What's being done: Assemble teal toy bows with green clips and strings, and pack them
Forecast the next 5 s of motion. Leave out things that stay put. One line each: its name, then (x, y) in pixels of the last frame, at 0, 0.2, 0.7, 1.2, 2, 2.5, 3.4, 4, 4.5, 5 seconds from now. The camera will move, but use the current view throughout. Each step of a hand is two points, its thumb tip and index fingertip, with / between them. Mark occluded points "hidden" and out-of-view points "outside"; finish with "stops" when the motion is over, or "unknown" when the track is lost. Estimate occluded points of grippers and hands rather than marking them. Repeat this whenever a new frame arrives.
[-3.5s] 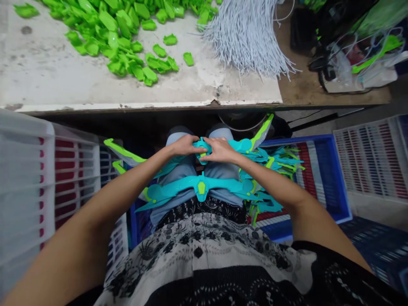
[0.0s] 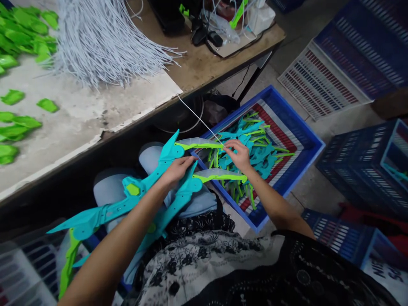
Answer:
teal toy bow with green tips: (133, 190) (132, 192) (124, 191) (128, 190) (135, 188) stops
teal toy bow with green tips: (152, 228) (152, 228) (152, 228) (152, 228) (152, 228) (152, 228) (149, 218) (150, 220) (151, 221) (160, 217)
white string: (201, 121) (198, 119) (204, 122) (135, 185) (151, 187) stops
white string: hidden hidden hidden hidden (158, 54) (181, 77) (208, 119) (206, 117) (201, 123) (169, 261)
left hand: (196, 158)/(199, 159) (212, 156)/(215, 153) (208, 155)/(203, 159) (67, 227)/(69, 230) (52, 229)/(46, 230) (176, 183)/(178, 181) (232, 174)/(232, 171) (235, 174)/(235, 174) (228, 190)/(223, 194) outside
right hand: (224, 148)/(224, 149) (221, 150)/(220, 150) (219, 151)/(219, 142) (217, 146)/(209, 133) (162, 61)/(163, 61) (199, 82)/(201, 88) (241, 169)/(239, 169) (240, 168)/(235, 168) (235, 176)/(234, 163) (235, 182)/(232, 170)

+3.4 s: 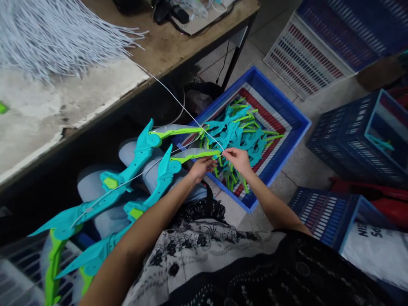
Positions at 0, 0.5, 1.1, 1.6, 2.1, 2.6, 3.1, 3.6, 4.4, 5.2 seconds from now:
teal toy bow with green tips: (136, 213) (136, 215) (137, 216) (149, 210) (151, 205) (154, 210) (153, 211) (151, 211) (114, 268) (83, 303)
white string: (182, 105) (179, 104) (173, 111) (143, 256) outside hidden hidden hidden hidden hidden
left hand: (215, 161)/(215, 158) (218, 160)/(219, 160) (209, 175)/(206, 180) outside outside outside outside outside outside outside
right hand: (223, 153)/(222, 155) (221, 153)/(218, 154) (218, 161)/(215, 149) (217, 167)/(214, 156) (117, 261)/(88, 268) (116, 246)/(111, 228) (112, 246)/(112, 225) (113, 245)/(112, 224) outside unknown

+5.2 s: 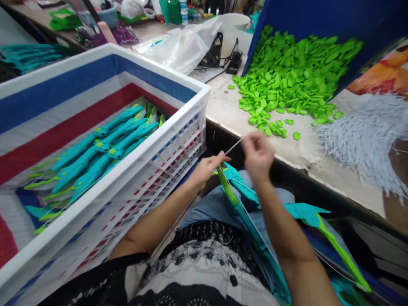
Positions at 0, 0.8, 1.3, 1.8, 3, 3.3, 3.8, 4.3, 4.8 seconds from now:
teal toy bow with green tips: (271, 202) (271, 202) (271, 202) (271, 202) (270, 196) (264, 196) (274, 200) stops
teal toy bow with green tips: (258, 242) (254, 233) (258, 235) (245, 251) (255, 232) stops
white string: (288, 221) (288, 221) (288, 221) (288, 221) (300, 225) (298, 233) (266, 209) (265, 207) (269, 208)
white string: (234, 146) (248, 223) (252, 230) (221, 241) (210, 219) stops
left hand: (225, 159)/(229, 163) (218, 157)/(215, 158) (217, 161)/(217, 159) (196, 186)/(197, 183) (246, 182)/(245, 182) (257, 193)/(252, 194) (223, 151)/(222, 153) (223, 149)/(222, 152) (230, 149)/(226, 147)
right hand: (248, 136)/(247, 139) (219, 156)/(212, 152) (217, 158)/(214, 160) (197, 182)/(196, 185) (255, 191)/(253, 192) (248, 194)/(246, 181) (261, 195)/(254, 183) stops

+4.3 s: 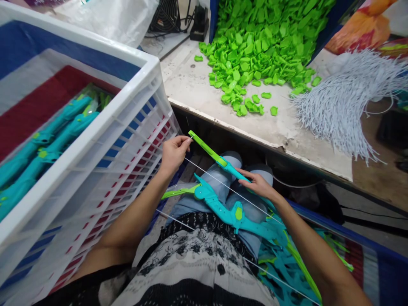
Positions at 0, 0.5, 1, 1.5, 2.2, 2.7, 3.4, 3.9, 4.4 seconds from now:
teal toy bow with green tips: (252, 183) (251, 186) (242, 183) (246, 186) (255, 190) (254, 190) (255, 189) (254, 191) (255, 197)
white string: (241, 196) (243, 199) (230, 193) (228, 179) (180, 137) (178, 141) (184, 142) (192, 169) (227, 205)
left hand: (192, 139)/(192, 142) (196, 140)/(194, 137) (190, 143)/(189, 140) (194, 143)/(199, 145) (182, 136)/(181, 137) (182, 137)/(180, 140) (187, 146)/(186, 143) (188, 151)/(192, 152) (168, 218)/(172, 219)
right hand: (240, 180)/(234, 169) (238, 181)/(234, 168) (192, 140)/(194, 143) (225, 89)/(220, 96) (184, 137)/(183, 139) (181, 139)/(176, 137) (185, 142)/(185, 146) (189, 145)/(188, 148) (237, 193)/(241, 177)

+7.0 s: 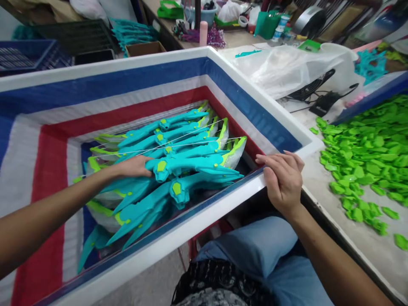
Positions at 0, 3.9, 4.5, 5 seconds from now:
teal toy bow with green tips: hidden outside hidden (327, 305)
left hand: (170, 151)/(167, 152) outside outside (248, 224)/(240, 226)
right hand: (266, 170)/(256, 158) outside unknown

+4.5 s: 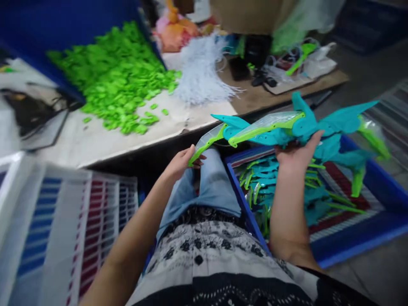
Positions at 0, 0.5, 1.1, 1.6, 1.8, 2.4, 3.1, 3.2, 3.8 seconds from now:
teal toy bow with green tips: (295, 132) (175, 179) (176, 167) (172, 165) (175, 165) (176, 165) (178, 165) (178, 165) (174, 165)
teal toy bow with green tips: (312, 130) (208, 173) (195, 187) (198, 201) stops
small green plastic clip: (165, 111) (165, 111) (165, 111) (165, 111) (165, 114) (177, 121) (181, 122) (181, 122) (178, 164)
left hand: (196, 147)/(202, 154) (121, 220)/(124, 226) (128, 188)/(130, 183) (183, 173)/(178, 159) (182, 173)/(178, 158) (178, 169)/(173, 156) (173, 162)/(175, 155) (174, 161)/(177, 155) (173, 158)/(179, 157)
right hand: (323, 133)/(302, 126) (192, 177)/(192, 180) (179, 202)/(181, 191) (170, 165)/(168, 162) (158, 115)/(155, 112) (165, 122)/(165, 121) (175, 122)/(172, 121) (175, 123)/(172, 123) (173, 168)/(173, 167)

